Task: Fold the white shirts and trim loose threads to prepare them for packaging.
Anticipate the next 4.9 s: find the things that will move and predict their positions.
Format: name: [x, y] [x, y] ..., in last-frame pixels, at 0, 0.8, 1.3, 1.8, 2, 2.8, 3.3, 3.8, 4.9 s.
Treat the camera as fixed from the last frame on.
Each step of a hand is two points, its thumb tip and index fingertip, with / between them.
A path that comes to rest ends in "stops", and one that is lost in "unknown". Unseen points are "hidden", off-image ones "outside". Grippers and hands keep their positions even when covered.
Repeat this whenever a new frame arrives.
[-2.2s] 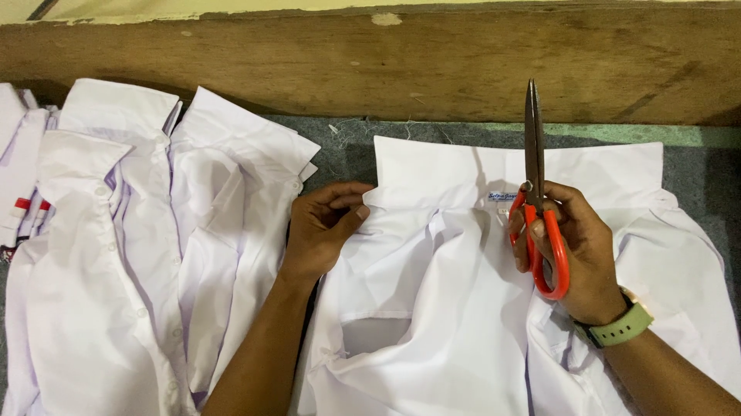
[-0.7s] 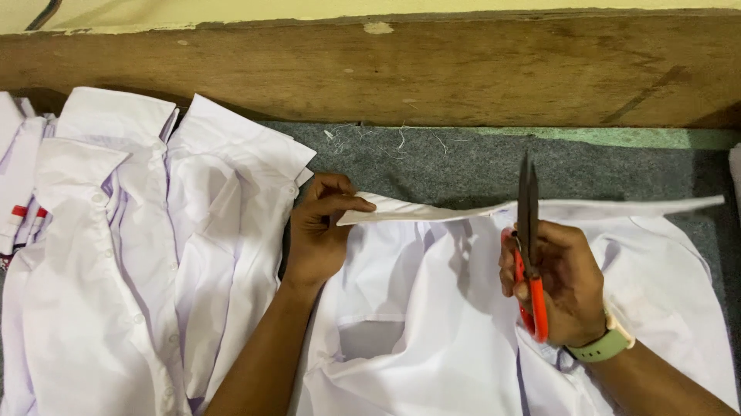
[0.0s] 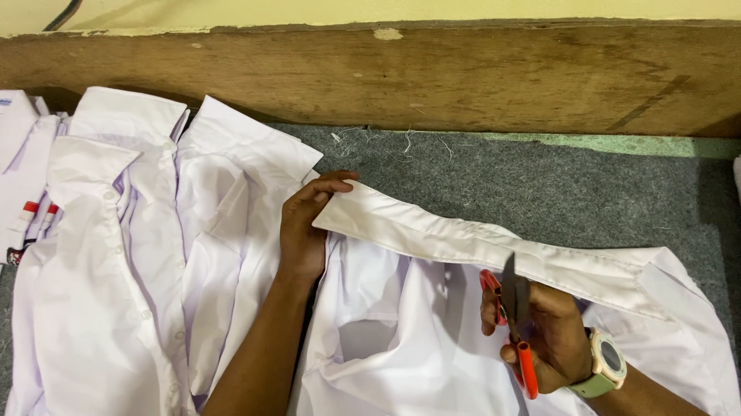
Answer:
red-handled scissors: [514, 324] [460, 265] stops
white collared shirt: [492, 327] [480, 323] [480, 322] [480, 322] [480, 323] [478, 321] [478, 316] [479, 315] [468, 311]
left hand: [330, 197]/[347, 194] [353, 212]/[348, 183] [348, 211]/[346, 202] [345, 203]/[342, 203] [341, 199]/[339, 205] [329, 198]/[343, 173] [377, 226]/[371, 189] [328, 180]/[370, 196] [365, 214]/[377, 200]
right hand: [499, 334]/[488, 300] [474, 297]/[474, 249] stops

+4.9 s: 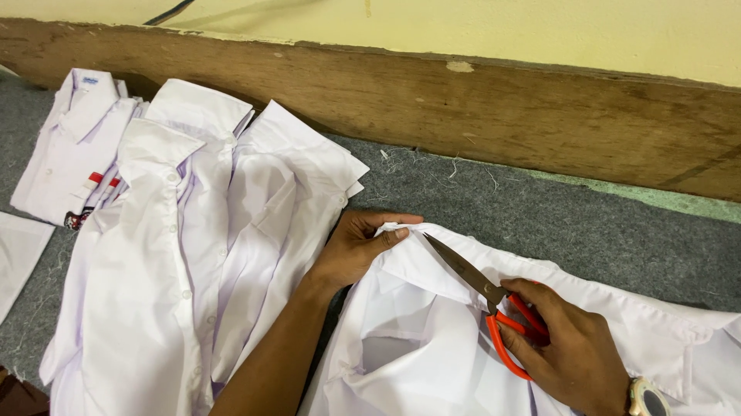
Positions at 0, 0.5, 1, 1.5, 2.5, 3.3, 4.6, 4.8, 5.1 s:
left hand: [408, 232]/[420, 221] [409, 231]/[421, 217] [407, 228]/[415, 207] [408, 231]/[417, 208] [411, 231]/[418, 220] [401, 224]/[419, 209] [402, 244]/[406, 227] stops

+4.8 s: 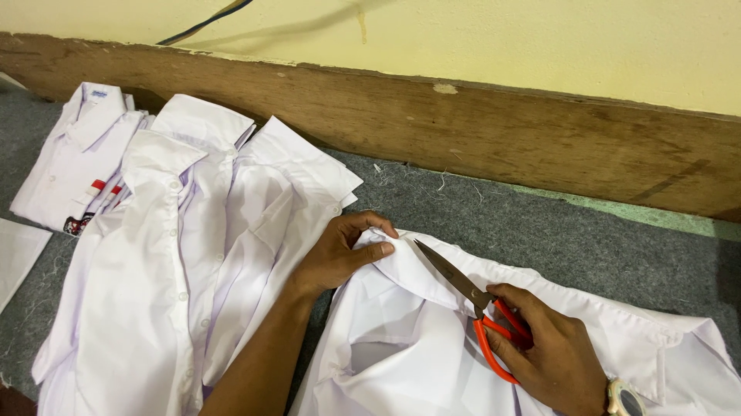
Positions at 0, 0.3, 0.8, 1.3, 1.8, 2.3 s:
left hand: [393, 247]/[393, 238] [392, 244]/[393, 236] [341, 193]/[354, 187] [392, 251]/[392, 220] [409, 271]/[402, 244] [406, 272]/[399, 250]

